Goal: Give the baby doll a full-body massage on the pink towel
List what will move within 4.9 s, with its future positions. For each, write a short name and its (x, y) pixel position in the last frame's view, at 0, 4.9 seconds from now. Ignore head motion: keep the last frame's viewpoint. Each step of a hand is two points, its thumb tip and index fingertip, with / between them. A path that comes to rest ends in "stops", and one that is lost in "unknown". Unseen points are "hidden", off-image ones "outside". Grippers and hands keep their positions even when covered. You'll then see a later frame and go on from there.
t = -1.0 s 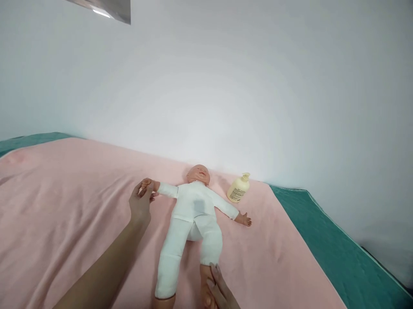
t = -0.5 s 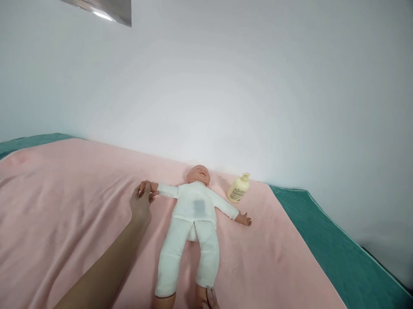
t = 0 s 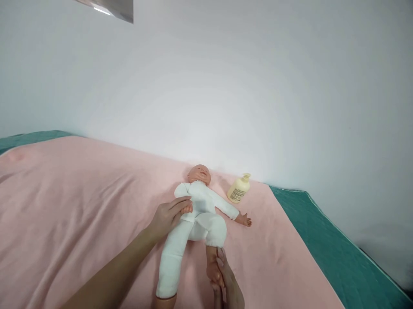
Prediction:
baby doll in white outfit: (197, 210) (330, 299)
left hand: (181, 206)/(190, 201) outside/(306, 238)

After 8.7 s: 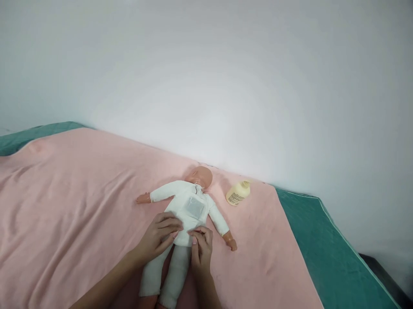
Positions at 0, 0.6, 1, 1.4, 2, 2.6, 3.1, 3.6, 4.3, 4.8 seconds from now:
left hand: (175, 231)/(184, 229) (182, 223)/(185, 224) (181, 221)/(184, 221) (181, 221)/(187, 217) (194, 202)/(197, 200) (189, 202)/(194, 201) (190, 202)/(194, 199) (189, 200)/(192, 194) (169, 232)/(177, 237) (174, 226)/(179, 230)
right hand: (196, 238)/(188, 233) (196, 231)/(189, 226) (194, 228)/(187, 224) (193, 228)/(190, 219) (203, 204)/(198, 200) (198, 205)/(193, 201) (196, 204)/(193, 199) (195, 203)/(193, 195) (188, 242)/(180, 241) (192, 235)/(184, 231)

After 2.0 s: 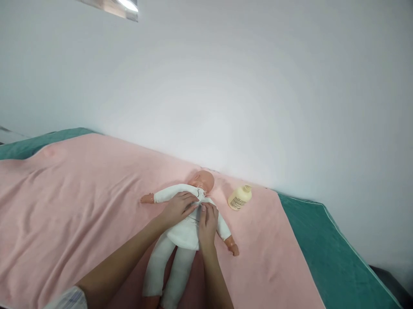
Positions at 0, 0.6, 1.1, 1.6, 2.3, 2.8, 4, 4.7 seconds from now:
left hand: (197, 205)/(199, 202) (192, 205)/(196, 204) (192, 205)/(196, 202) (192, 203)/(195, 197) (173, 233)/(179, 239) (177, 228)/(182, 233) (180, 226)/(185, 220) (186, 208)/(188, 213)
right hand: (205, 207)/(200, 203) (200, 208)/(196, 204) (199, 207)/(195, 202) (197, 206)/(196, 199) (190, 244)/(183, 243) (195, 237)/(187, 233) (193, 232)/(192, 223) (202, 218)/(198, 212)

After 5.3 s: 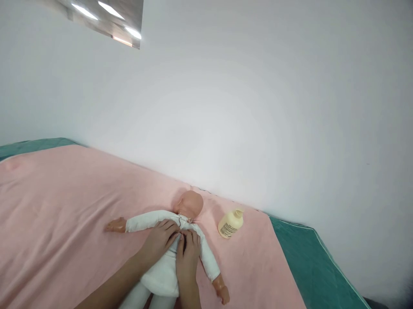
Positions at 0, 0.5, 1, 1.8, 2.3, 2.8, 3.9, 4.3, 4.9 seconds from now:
left hand: (178, 232)/(180, 232) (177, 231)/(181, 230) (176, 232)/(183, 226) (153, 273)/(159, 280) (160, 269)/(160, 279) (163, 263)/(164, 272) (162, 258)/(169, 254) (169, 234)/(170, 241) (176, 232)/(179, 231)
right hand: (184, 236)/(179, 232) (183, 236)/(179, 229) (183, 235)/(182, 223) unknown

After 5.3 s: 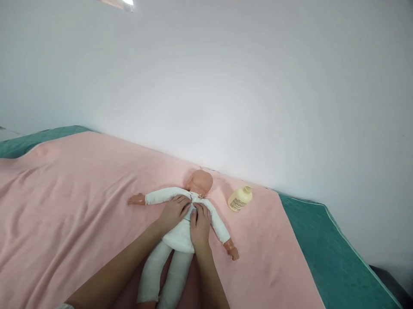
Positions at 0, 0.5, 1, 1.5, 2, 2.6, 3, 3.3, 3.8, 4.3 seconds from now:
left hand: (190, 205)/(193, 203) (189, 205)/(194, 200) (189, 206)/(191, 196) (173, 223)/(180, 222) (177, 233)/(177, 240) (175, 234)/(181, 233) (174, 235)/(182, 227) (175, 233)/(183, 226) (177, 233)/(183, 221) (186, 206)/(190, 202)
right hand: (196, 210)/(193, 203) (195, 210)/(194, 200) (195, 210)/(195, 198) (199, 238)/(195, 228) (187, 240)/(179, 242) (190, 235)/(183, 233) (190, 236)/(185, 230) (190, 234)/(185, 229) (189, 233)/(188, 222) (199, 208)/(195, 205)

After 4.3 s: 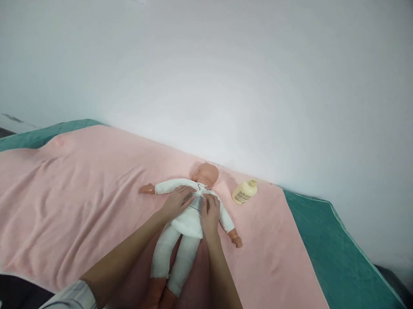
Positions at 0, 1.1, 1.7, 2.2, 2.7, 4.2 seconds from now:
left hand: (194, 196)/(197, 193) (195, 193)/(199, 192) (186, 204)/(192, 202) (181, 217)/(183, 225) (182, 215)/(186, 220) (190, 207)/(194, 207)
right hand: (206, 199)/(202, 196) (202, 198)/(201, 191) (207, 216)/(206, 206) (194, 229)/(186, 230) (197, 224)/(189, 222) (204, 212)/(198, 207)

